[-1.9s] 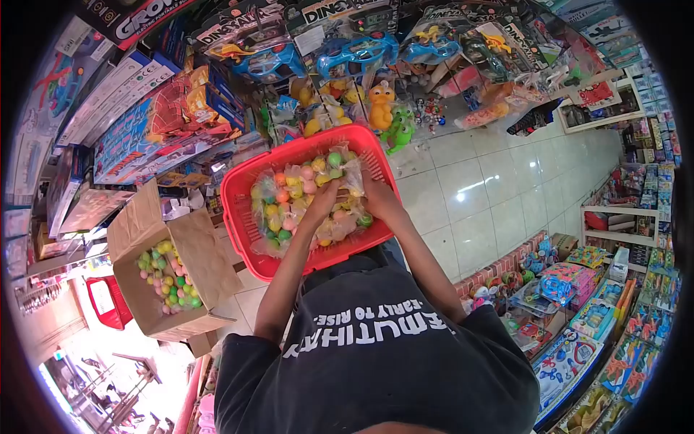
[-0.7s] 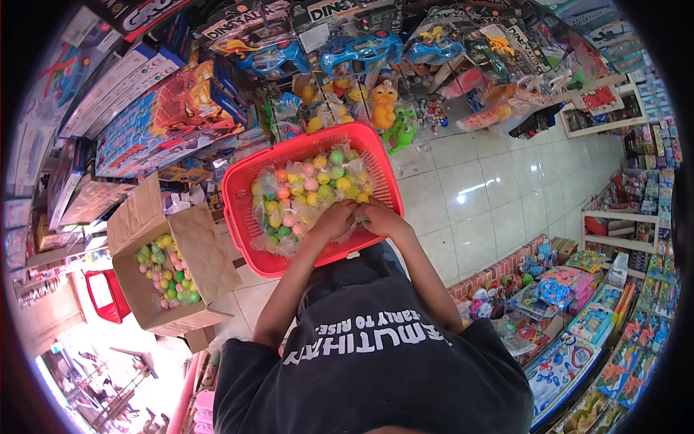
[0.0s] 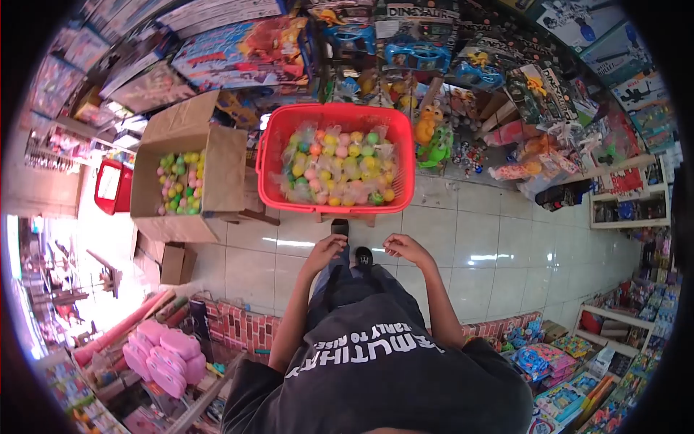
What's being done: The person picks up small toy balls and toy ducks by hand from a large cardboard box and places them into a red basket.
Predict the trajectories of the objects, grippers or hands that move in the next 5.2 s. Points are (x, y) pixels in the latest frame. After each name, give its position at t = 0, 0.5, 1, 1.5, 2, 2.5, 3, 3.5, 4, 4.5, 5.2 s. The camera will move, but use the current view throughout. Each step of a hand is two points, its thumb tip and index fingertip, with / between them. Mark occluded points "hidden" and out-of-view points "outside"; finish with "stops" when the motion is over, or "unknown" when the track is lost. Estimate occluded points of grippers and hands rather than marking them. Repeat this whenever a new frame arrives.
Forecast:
clear bag of pink balls: hidden hidden hidden hidden hidden hidden (169, 206) (153, 189) (160, 194) (162, 193) (148, 191)
clear bag of yellow patterned balls: hidden hidden hidden hidden hidden hidden hidden hidden hidden (178, 185) (147, 197)
left hand: (340, 244)/(346, 241) (297, 285)/(296, 285) (249, 291)/(252, 291) (185, 264)/(187, 261) (136, 201)/(137, 196) (160, 211)/(162, 210) (159, 197)/(163, 192) (150, 190)/(155, 184) (161, 200)/(161, 193) (161, 195)/(160, 186) (144, 188)/(153, 180)
right hand: (387, 244)/(386, 247) (359, 263)/(362, 263) (284, 257)/(288, 259) (176, 247)/(179, 250) (162, 200)/(165, 199) (166, 215)/(169, 211) (172, 207)/(171, 204) (157, 179)/(156, 180) (172, 190)/(180, 182) (177, 191)/(179, 183) (150, 196)/(152, 195)

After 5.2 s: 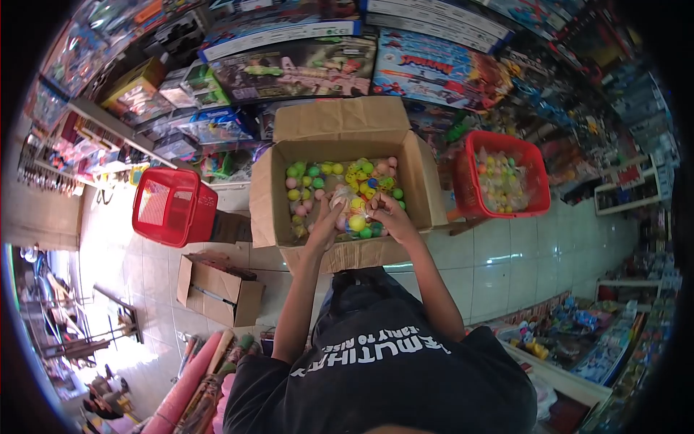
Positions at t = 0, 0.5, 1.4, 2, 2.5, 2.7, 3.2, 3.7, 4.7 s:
clear bag of pink balls: (340, 206) (412, 215) (518, 235) (524, 176) (511, 162) (510, 164) (513, 166) (527, 159) (516, 161)
clear bag of yellow patterned balls: (359, 214) (433, 227) (527, 248) (545, 185) (520, 180) (516, 180) (522, 180) hidden hidden
left hand: (342, 201)/(339, 192) (427, 226)/(420, 204) (525, 240)/(525, 227) (533, 172)/(526, 171) (519, 159)/(512, 155) (517, 160)/(510, 158) (518, 163)/(511, 160) (523, 157)/(523, 158) (517, 169)/(519, 166)
right hand: (370, 212)/(376, 210) (446, 237)/(450, 223) (532, 253)/(530, 247) (549, 189)/(551, 186) (522, 183)/(524, 177) (521, 183)/(519, 178) (526, 185)/(523, 176) (531, 167)/(537, 160) (521, 176)/(526, 164)

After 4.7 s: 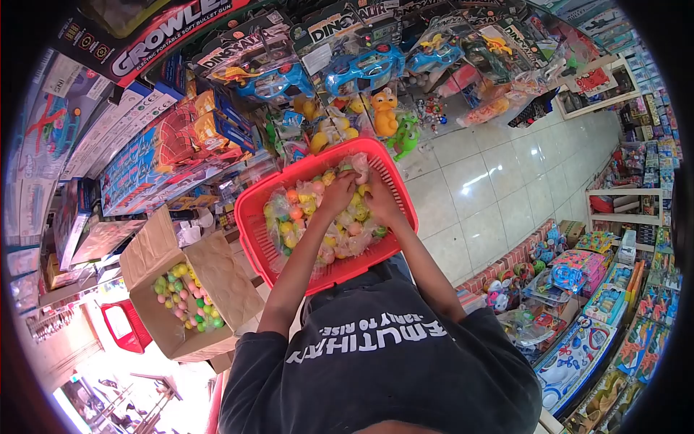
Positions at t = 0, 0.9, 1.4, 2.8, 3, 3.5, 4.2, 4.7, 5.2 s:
left hand: (354, 185)/(359, 177) (360, 210)/(367, 190) (365, 215)/(370, 195) (366, 212)/(375, 198) (365, 216)/(373, 198) (366, 297)/(370, 293) (320, 333)/(322, 331) (281, 358)/(281, 352) (180, 362)/(176, 355)
right hand: (366, 191)/(371, 168) (376, 208)/(370, 196) (373, 208)/(376, 201) (380, 222)/(377, 214) (384, 228)/(380, 219) (409, 271)/(407, 272) (350, 294)/(351, 291) (281, 348)/(281, 343) (184, 339)/(185, 336)

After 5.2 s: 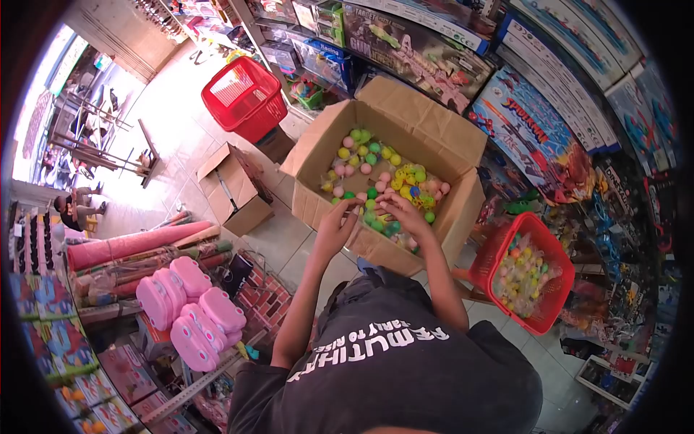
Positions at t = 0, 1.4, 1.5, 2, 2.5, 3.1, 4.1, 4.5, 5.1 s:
clear bag of green balls: hidden (354, 166) (350, 170) hidden hidden hidden (393, 176) (444, 235) (492, 326)
clear bag of plain yellow balls: hidden hidden hidden hidden hidden (378, 171) (401, 188) (446, 259) (501, 345)
left hand: (357, 212)/(359, 202) (359, 155)/(357, 158) (357, 160)/(353, 161) (351, 159)/(340, 156) (351, 167)/(343, 165) (356, 164)/(356, 162) (398, 184)/(404, 178) (448, 250)/(454, 232) (499, 324)/(501, 317)
right hand: (384, 205)/(378, 203) (359, 170)/(360, 167) (358, 173)/(357, 170) (349, 162)/(361, 143) (351, 162)/(365, 150) (371, 183)/(383, 171) (391, 218)/(399, 203) (446, 267)/(453, 260) (501, 349)/(504, 344)

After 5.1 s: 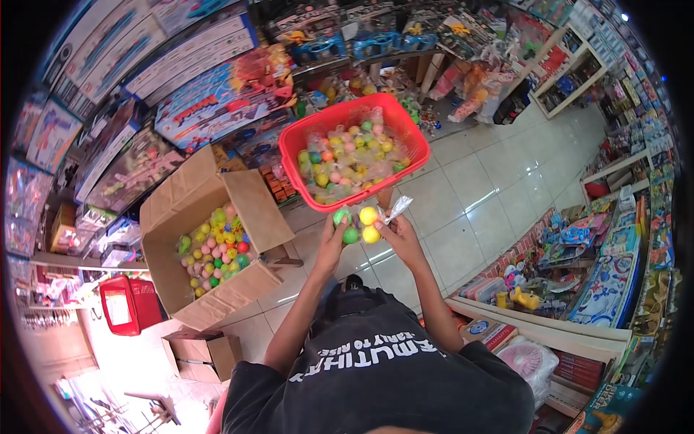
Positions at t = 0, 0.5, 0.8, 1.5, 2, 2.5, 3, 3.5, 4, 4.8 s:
clear bag of green balls: (346, 226) (367, 166) (359, 151) (362, 149) (382, 156) (398, 148) stops
clear bag of plain yellow balls: (371, 225) (412, 150) (395, 128) (387, 136) (392, 133) hidden hidden hidden hidden hidden
left hand: (344, 219)/(347, 210) (369, 147)/(370, 149) (355, 131)/(348, 140) (357, 128)/(348, 140) (379, 135)/(377, 139) (396, 145)/(393, 141) (392, 145)/(397, 135) (394, 148)/(398, 139) (392, 152)/(397, 145) (397, 158)/(398, 150)
right hand: (378, 225)/(379, 218) (415, 154)/(421, 153) (397, 129)/(398, 121) (392, 144)/(388, 128) (409, 149)/(405, 138) (400, 160)/(401, 144) (399, 167)/(401, 153) (400, 165)/(401, 152) (401, 164)/(402, 152) (403, 159)/(402, 151)

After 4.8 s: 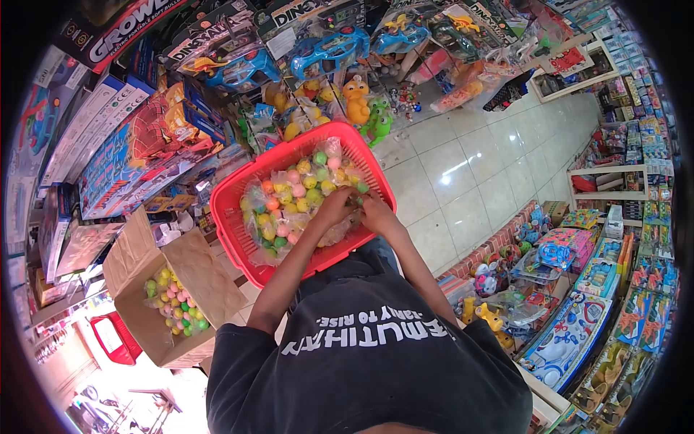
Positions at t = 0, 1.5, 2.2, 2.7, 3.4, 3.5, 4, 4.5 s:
left hand: (355, 209)/(358, 196) (354, 206)/(360, 193) (350, 212)/(359, 202) (348, 217)/(357, 205) (342, 256)/(345, 249) (342, 272)/(350, 269) (319, 309)/(321, 309) (280, 343)/(280, 340)
right hand: (362, 213)/(362, 199) (358, 215)/(362, 200) (365, 213)/(363, 209) (366, 214)/(360, 202) (402, 240)/(397, 233) (400, 247)/(396, 242) (353, 278)/(355, 277) (306, 316)/(307, 310)

